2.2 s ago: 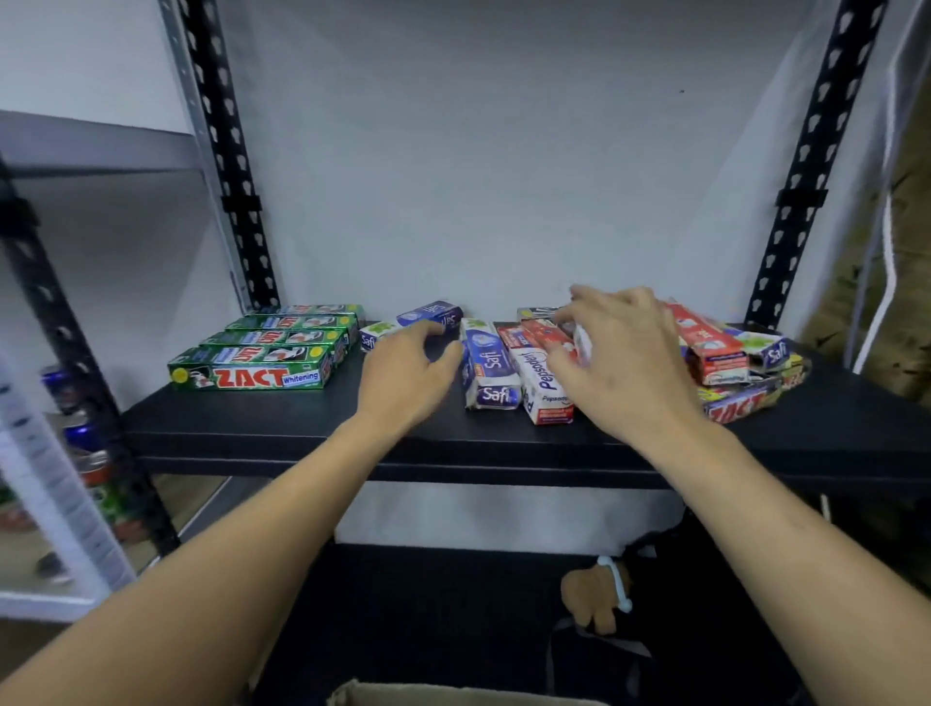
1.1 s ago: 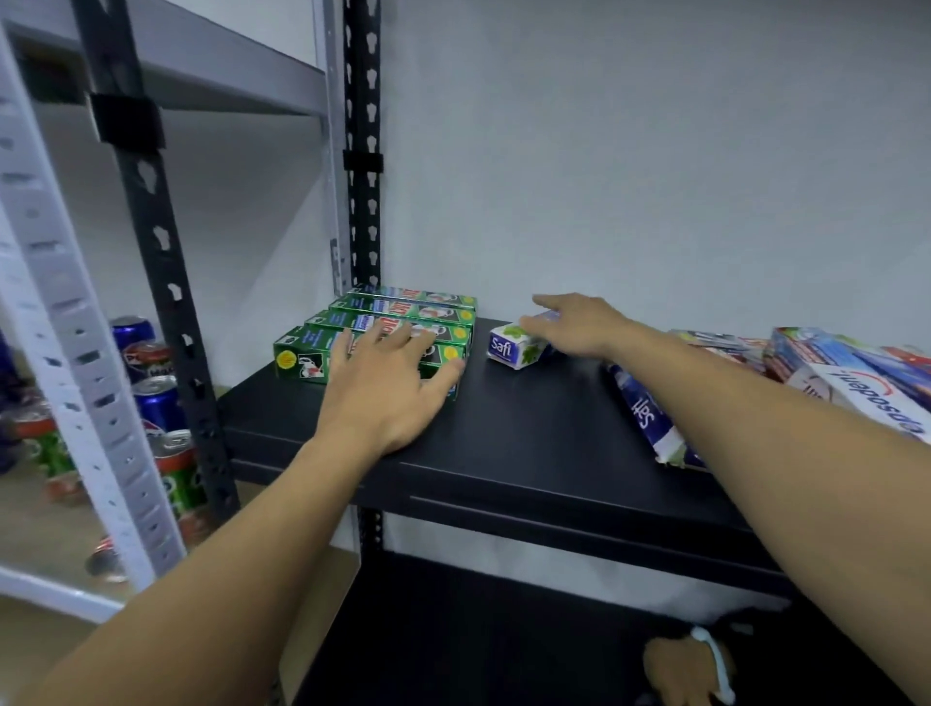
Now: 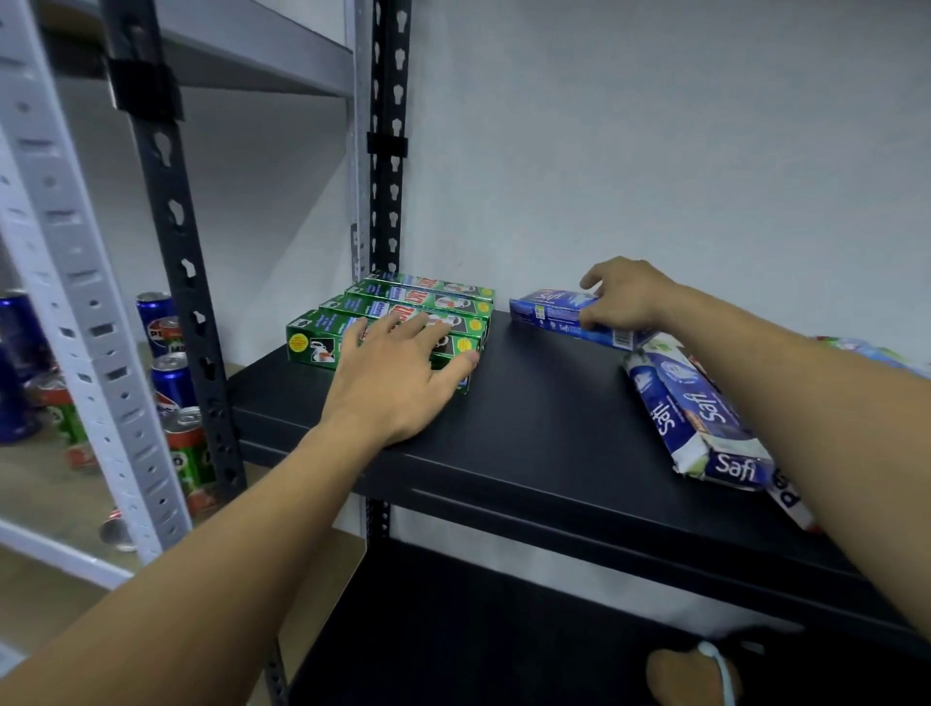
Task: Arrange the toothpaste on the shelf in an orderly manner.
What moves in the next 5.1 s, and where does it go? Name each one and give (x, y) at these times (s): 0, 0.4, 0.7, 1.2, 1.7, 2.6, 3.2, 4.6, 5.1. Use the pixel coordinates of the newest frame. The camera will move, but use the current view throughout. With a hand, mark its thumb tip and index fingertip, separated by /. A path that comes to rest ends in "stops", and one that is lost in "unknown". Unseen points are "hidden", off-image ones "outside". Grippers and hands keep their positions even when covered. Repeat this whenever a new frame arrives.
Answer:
blue Safi toothpaste box: (695, 412) (695, 412) (695, 412) (695, 412) (695, 412) (695, 412) (697, 401) (666, 391) (588, 415)
left hand: (473, 349)/(451, 320) (473, 349)/(452, 320) (475, 348)/(452, 318) (473, 350)/(451, 318) (475, 349)/(452, 318) (475, 350)/(451, 321) (549, 396)/(549, 356) (654, 428)/(626, 383) (531, 433)/(549, 399)
right hand: (587, 322)/(588, 288) (600, 317)/(575, 295) (567, 337)/(561, 314) (550, 325)/(557, 308) (542, 322)/(554, 300) (522, 326)/(536, 289) (721, 412)/(735, 394) (697, 466)/(668, 407) (614, 448)/(622, 365)

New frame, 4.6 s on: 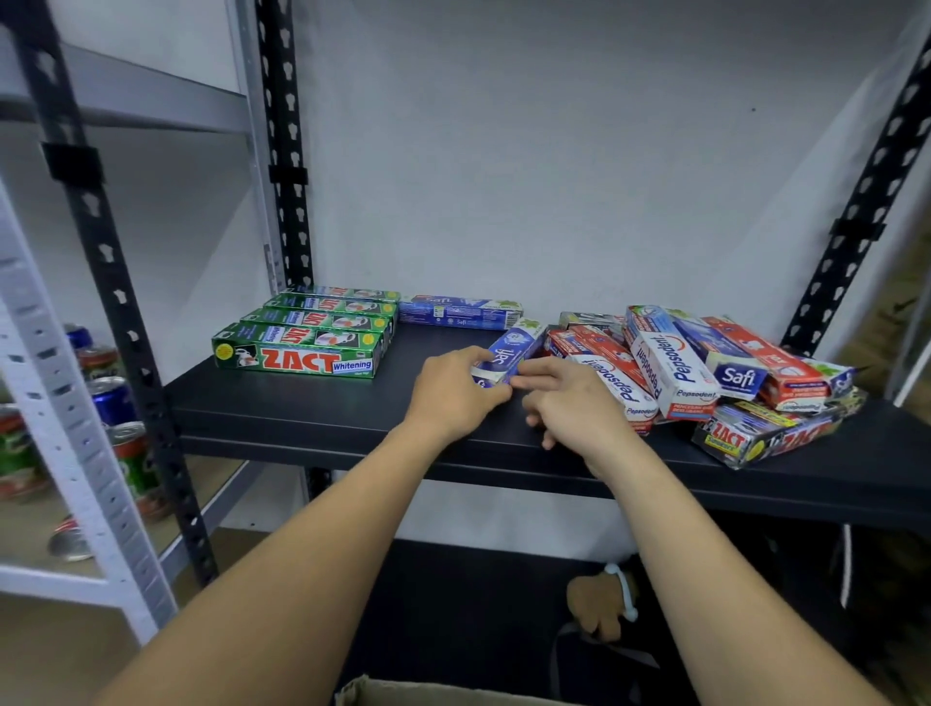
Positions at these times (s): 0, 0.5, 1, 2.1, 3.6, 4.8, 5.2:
blue Safi toothpaste box: (508, 354) (453, 377) (454, 363) (456, 323) (464, 323) stops
left hand: (509, 383)/(493, 355) (417, 397)/(430, 371) (392, 342)/(382, 312) (383, 345)/(368, 321) (460, 358)/(451, 338) (633, 364)/(627, 348) (784, 355)/(750, 344)
right hand: (534, 403)/(517, 367) (480, 400)/(482, 340) (486, 367)/(490, 337) (468, 327)/(480, 306) (547, 318)/(563, 284) (811, 389)/(814, 361) (845, 373)/(851, 362)

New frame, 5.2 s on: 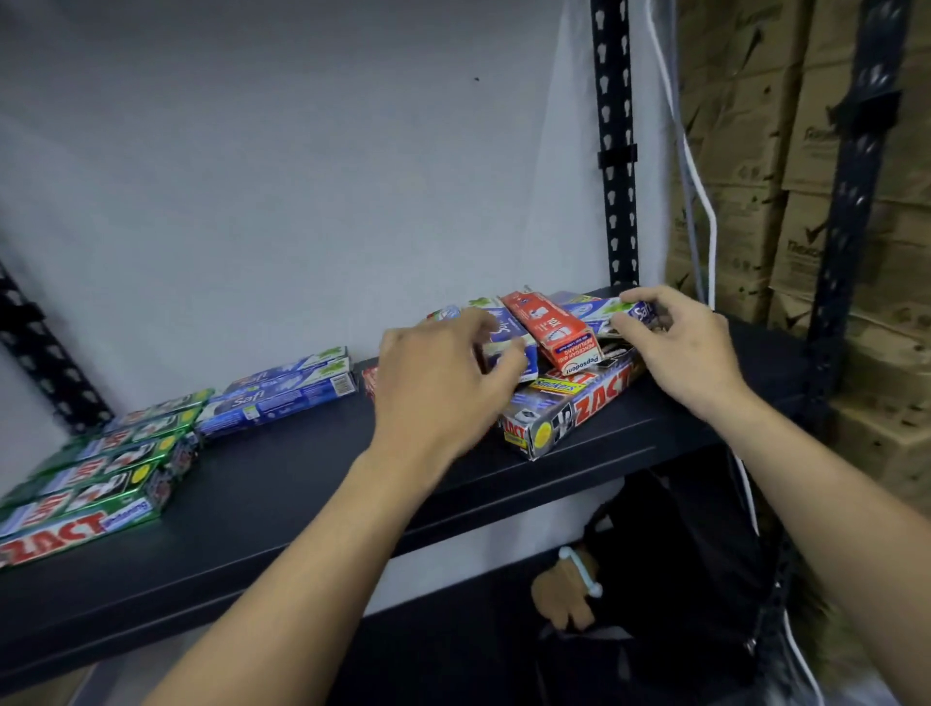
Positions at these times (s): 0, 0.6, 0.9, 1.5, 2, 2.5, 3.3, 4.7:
blue Safi toothpaste box: (502, 335) (502, 326) (502, 321) (459, 277) (302, 328) (231, 474) (217, 489) (190, 520)
blue Safi toothpaste box: (599, 313) (622, 310) (619, 315) (640, 289) (474, 282) (301, 470) (323, 449) (261, 423)
left hand: (516, 335)/(496, 330) (544, 333)/(495, 321) (529, 316)/(498, 290) (450, 267)/(440, 244) (255, 340)/(241, 312) (200, 533)/(177, 516) (171, 549)/(153, 508) (92, 486)/(109, 466)
right hand: (615, 313)/(620, 298) (631, 331)/(637, 285) (621, 331)/(633, 305) (663, 287)/(667, 264) (530, 273)/(541, 253) (326, 499)/(347, 467) (336, 476)/(353, 442) (336, 408)/(287, 408)

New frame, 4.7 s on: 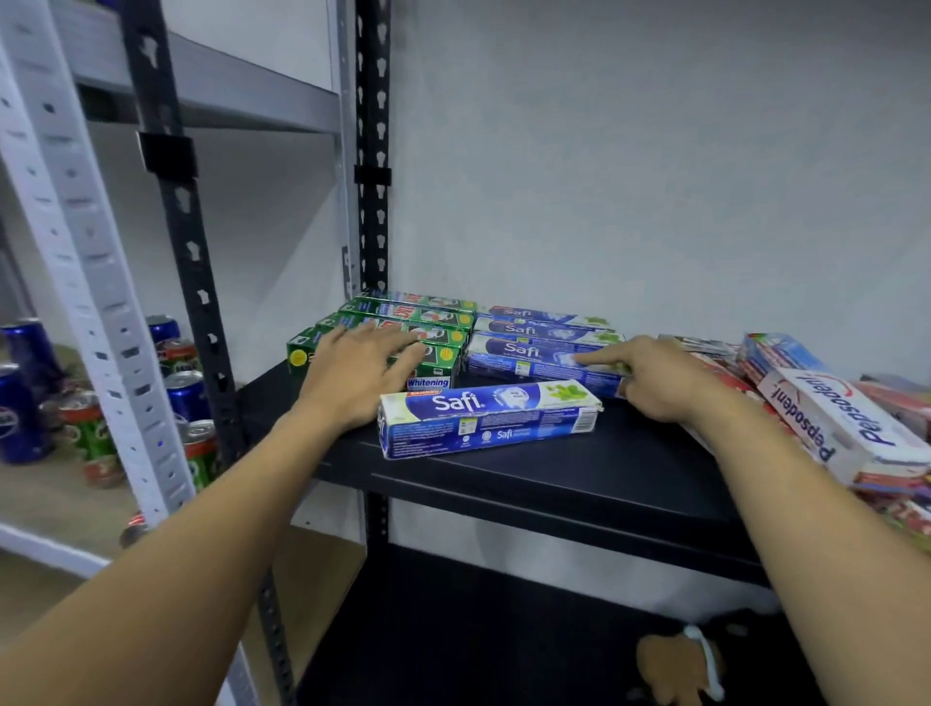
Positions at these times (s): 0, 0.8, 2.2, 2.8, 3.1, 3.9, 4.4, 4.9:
blue Safi toothpaste box: (490, 416) (490, 416) (490, 416) (551, 414) (573, 406) (561, 388) stops
left hand: (422, 347)/(418, 333) (426, 346)/(419, 333) (425, 347)/(416, 336) (419, 348)/(411, 336) (421, 349)/(412, 336) (470, 373)/(452, 333) (496, 387)/(493, 350) (493, 384)/(486, 351)
right hand: (628, 381)/(574, 357) (594, 380)/(614, 344) (589, 355)/(602, 337) (612, 436)/(618, 399) (628, 422)/(640, 393) (607, 401)/(638, 370) (611, 400)/(649, 379) (614, 398)/(656, 359)

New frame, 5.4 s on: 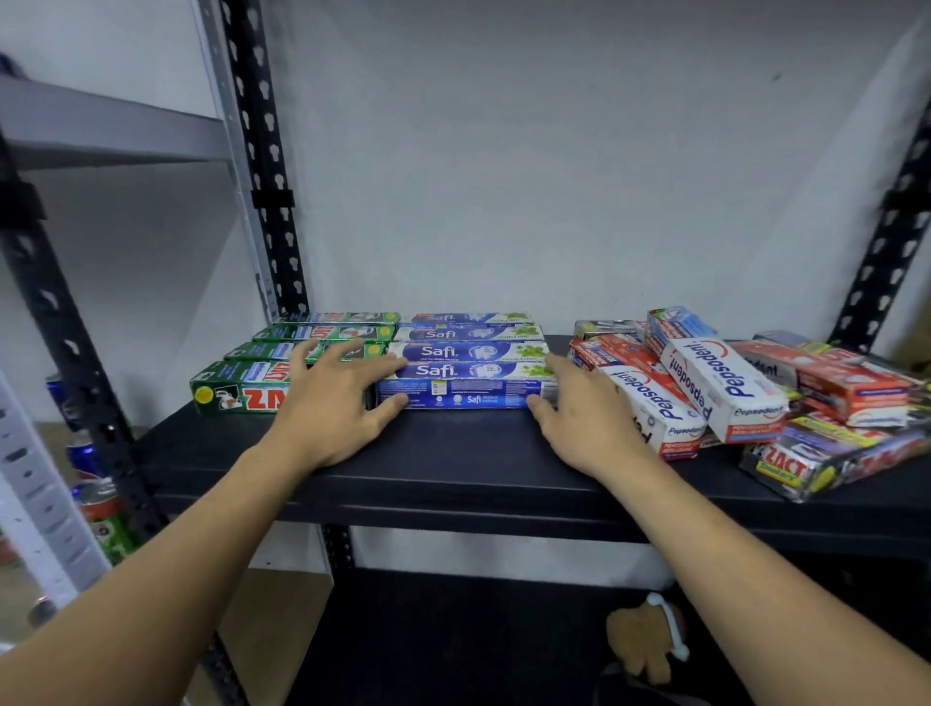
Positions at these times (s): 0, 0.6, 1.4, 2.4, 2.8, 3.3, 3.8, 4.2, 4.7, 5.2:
white and red Pepsodent toothpaste box: (713, 374) (705, 356) (893, 349) outside outside stops
silver Zact toothpaste box: (832, 453) (832, 453) (832, 453) (832, 453) (815, 445) (861, 472) (908, 426) outside outside (897, 355)
left hand: (405, 394)/(405, 361) (568, 414)/(566, 361) (711, 440)/(683, 375) stops
right hand: (532, 392)/(548, 352) (709, 391)/(729, 354) outside/(930, 303) outside (772, 481)/(795, 415) (827, 491)/(880, 482) outside outside outside outside

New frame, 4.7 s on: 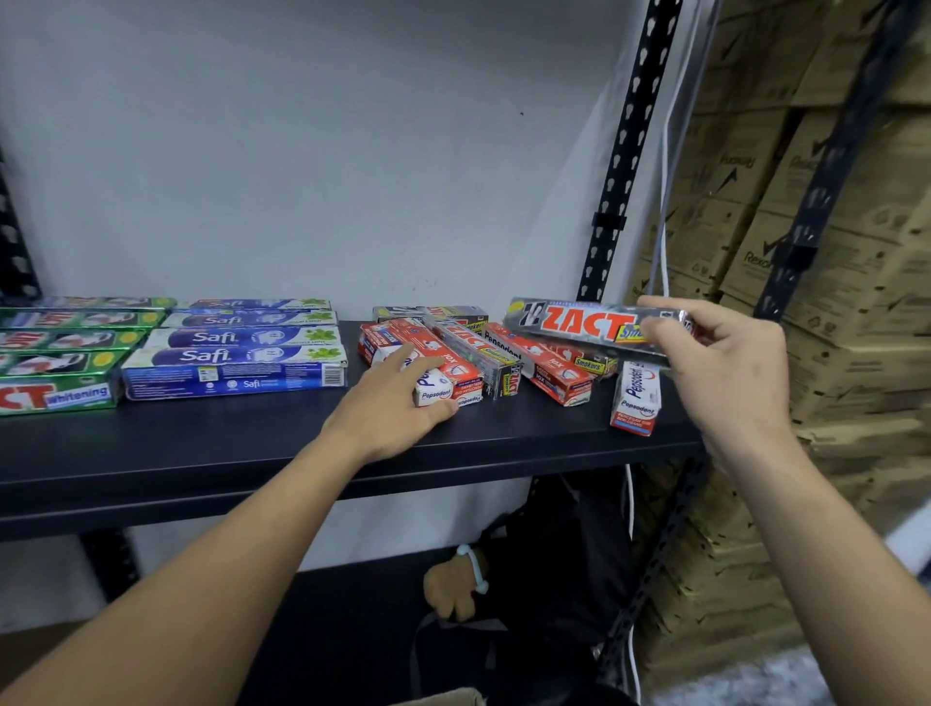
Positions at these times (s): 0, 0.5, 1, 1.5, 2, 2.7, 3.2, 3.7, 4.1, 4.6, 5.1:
white and red Pepsodent toothpaste box: (410, 367) (410, 367) (410, 367) (410, 367) (410, 367) (410, 367) (410, 367) (410, 367) (410, 367) (410, 367) (389, 364)
silver Zact toothpaste box: (596, 323) (573, 328) stops
silver Zact toothpaste box: (477, 357) (477, 357) (477, 357) (473, 354) (499, 316) (580, 298) stops
silver Zact toothpaste box: (431, 314) (431, 314) (431, 314) (431, 314) (431, 314) (431, 314) (428, 317) (437, 318) (461, 318) stops
left hand: (458, 399)/(443, 355) (458, 398)/(441, 352) (458, 398)/(443, 351) (457, 399)/(442, 352) (459, 397)/(443, 353) (459, 398)/(443, 352) (459, 400)/(444, 353) (457, 399)/(444, 351) (457, 399)/(443, 351) (461, 394)/(443, 360) (425, 401)/(421, 369)
right hand: (654, 317)/(645, 300) (605, 318)/(601, 304) (583, 336)/(585, 313) (476, 361)/(484, 340) (523, 318)/(522, 299) (592, 304)/(618, 284) (455, 325)/(454, 307) (442, 316)/(428, 299) (466, 313)/(456, 304) (439, 346)/(426, 343) (449, 357)/(447, 363)

